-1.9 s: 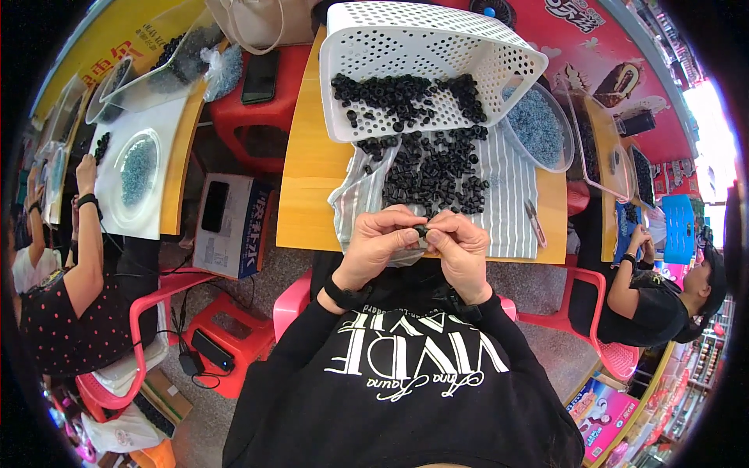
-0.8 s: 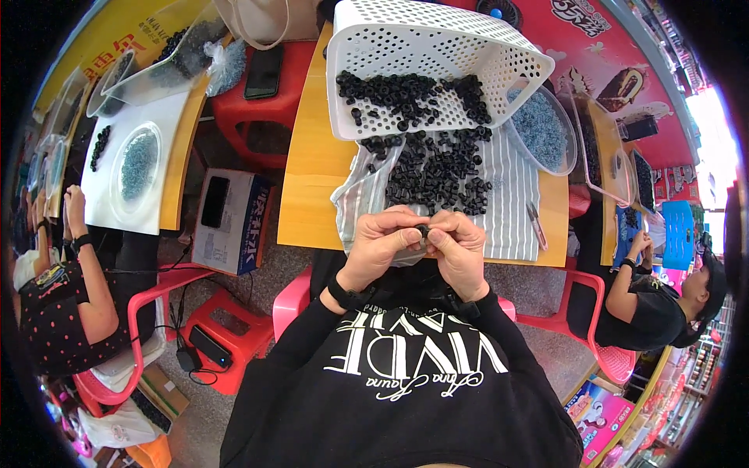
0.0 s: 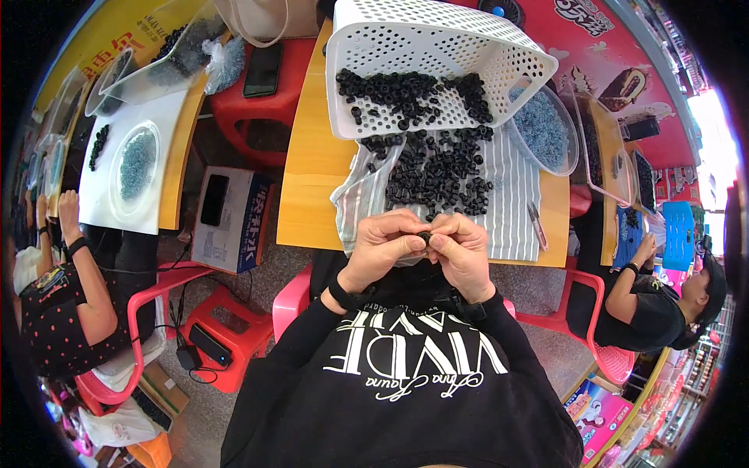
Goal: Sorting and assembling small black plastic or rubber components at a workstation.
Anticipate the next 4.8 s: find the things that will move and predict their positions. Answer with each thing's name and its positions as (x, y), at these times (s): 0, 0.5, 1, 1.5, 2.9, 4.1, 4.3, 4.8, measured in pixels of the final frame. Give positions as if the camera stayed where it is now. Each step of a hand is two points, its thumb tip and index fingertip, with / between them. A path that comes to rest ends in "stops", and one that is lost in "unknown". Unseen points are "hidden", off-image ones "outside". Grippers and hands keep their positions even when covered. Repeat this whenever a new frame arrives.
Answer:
red-handled thread snips: (538, 226) (538, 226) (538, 226) (538, 226) (540, 230) (432, 229) stops
small black ring component: (424, 238) (430, 248) (430, 239) (438, 235) (415, 221) (419, 218) (419, 221) (421, 224)
left hand: (421, 243)/(428, 231) (428, 257)/(431, 241) (428, 248)/(435, 227) (423, 250)/(431, 231) (405, 221)/(421, 199) (411, 223)/(421, 204) (415, 229)/(422, 209) (417, 234)/(424, 213)
right hand: (433, 236)/(435, 240) (439, 245)/(421, 243) (434, 240)/(426, 240) (429, 245)/(433, 229) (534, 229)/(539, 222) (432, 242)/(433, 228) (436, 240)/(438, 225) (439, 247)/(440, 229)

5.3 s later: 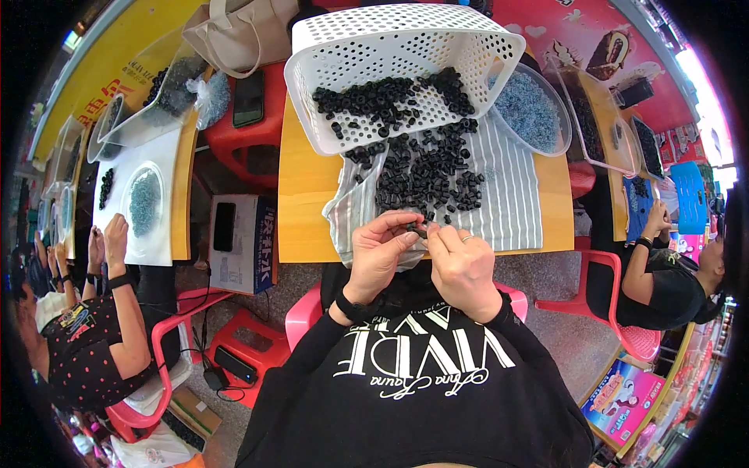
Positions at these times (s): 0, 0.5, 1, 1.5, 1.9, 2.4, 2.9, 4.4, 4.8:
red-handled thread snips: (423, 233) (424, 233) (427, 227) (520, 200) (528, 211) stops
left hand: (414, 238)/(416, 215) (418, 237)/(420, 221) (420, 235)/(421, 222) (425, 241)/(416, 204) (423, 240)/(430, 203) (412, 235)/(423, 204) (419, 234)/(421, 216) stops
right hand: (433, 243)/(435, 238) (435, 255)/(434, 243) (434, 254)/(435, 245) (518, 208)/(524, 201) (441, 228)/(440, 208) (419, 227)/(417, 207) (429, 230)/(424, 218) (427, 237)/(427, 224) (434, 235)/(436, 223)

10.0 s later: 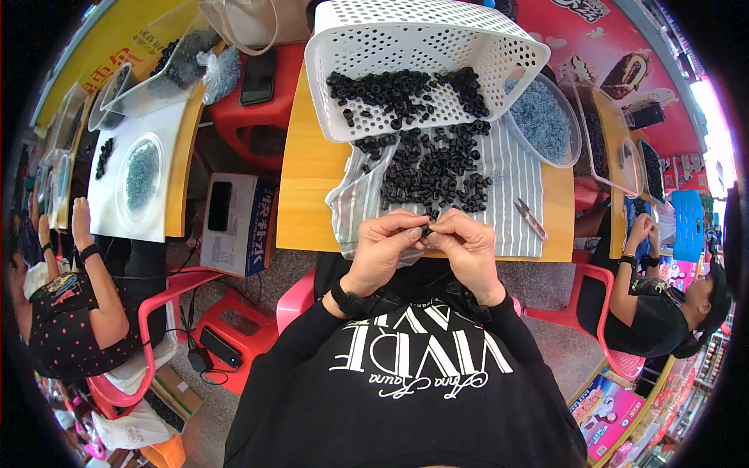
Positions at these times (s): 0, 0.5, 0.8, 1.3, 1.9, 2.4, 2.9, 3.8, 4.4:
red-handled thread snips: (529, 218) (529, 218) (529, 218) (529, 208) (430, 234) (426, 232) (430, 229) (527, 211) (527, 215)
small black ring component: (425, 232) (421, 235) (414, 229) (413, 224) (414, 223) (414, 225) (414, 224) (412, 220) (423, 223)
left hand: (417, 233)/(426, 218) (414, 235)/(424, 221) (406, 231)/(419, 215) (406, 226)/(418, 208) (406, 224)/(416, 205) (412, 230)/(418, 211) (419, 232)/(427, 222) (401, 221)/(417, 197) (411, 216)/(432, 197)
right hand: (432, 234)/(431, 233) (426, 239)/(427, 234) (488, 218)/(488, 207) (530, 216)/(534, 211) (431, 250)/(431, 232) (440, 255)/(439, 230) (435, 257)/(439, 235) (523, 216)/(531, 206) (466, 239)/(475, 209)

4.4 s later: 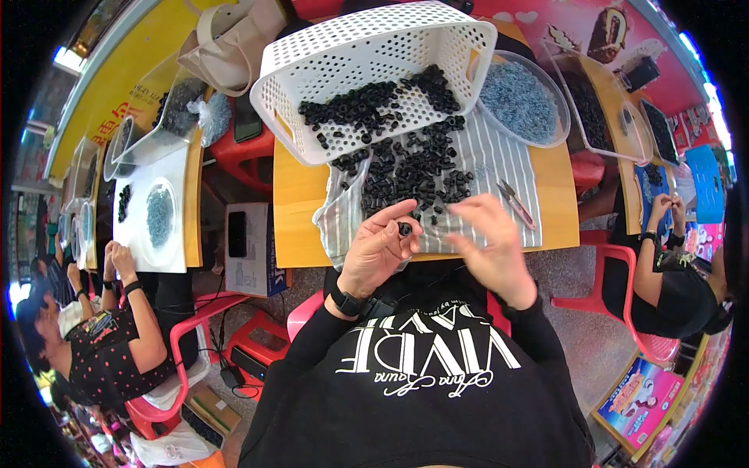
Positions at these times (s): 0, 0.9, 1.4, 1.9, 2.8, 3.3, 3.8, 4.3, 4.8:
small black ring component: hidden hidden hidden hidden (430, 201) (408, 236) stops
left hand: (390, 225)/(412, 202) (397, 222)/(421, 212) (403, 219)/(427, 208) (392, 223)/(417, 212) (400, 226)/(420, 212) (396, 234)/(412, 226) stops
right hand: (451, 239)/(453, 209) (479, 215)/(484, 194) (569, 142)/(571, 124) (434, 201)/(424, 182) (443, 204)/(437, 191) (486, 198)/(484, 188) (497, 193)/(494, 185) unknown

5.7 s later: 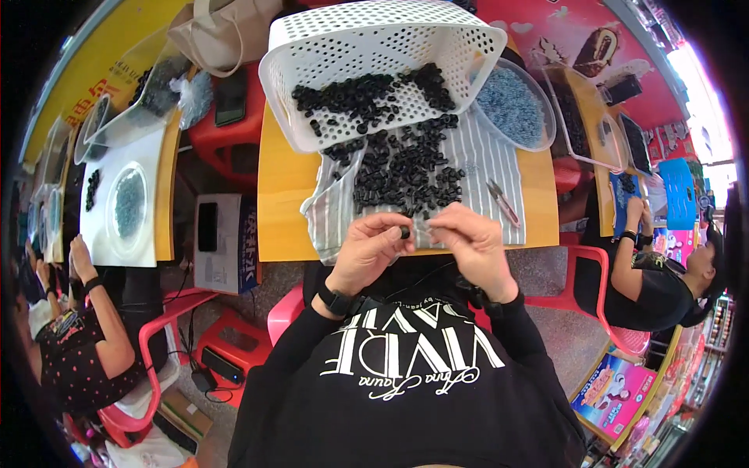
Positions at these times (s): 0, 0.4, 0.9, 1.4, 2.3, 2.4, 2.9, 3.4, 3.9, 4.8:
tiny translucent blue insert: (426, 222) (407, 234) (405, 236) (403, 238) (401, 231) (401, 231) (402, 232) hidden hidden hidden
small black cap piece: hidden hidden hidden hidden hidden hidden (461, 201) (412, 239) stops
left hand: (393, 230)/(407, 217) (394, 232)/(405, 221) (400, 244)/(412, 236) (392, 239)/(407, 227) (390, 230)/(406, 218) (389, 229)/(406, 219) (390, 231)/(406, 219) (393, 234)/(405, 220) (398, 240)/(407, 228) (398, 239)/(408, 232)
right hand: (443, 227)/(439, 216) (411, 243)/(412, 237) (410, 253)/(410, 252) (471, 202)/(469, 195) (458, 195)/(456, 188) (463, 197)/(460, 191) (461, 207)/(461, 198) (411, 247)/(414, 239) stops

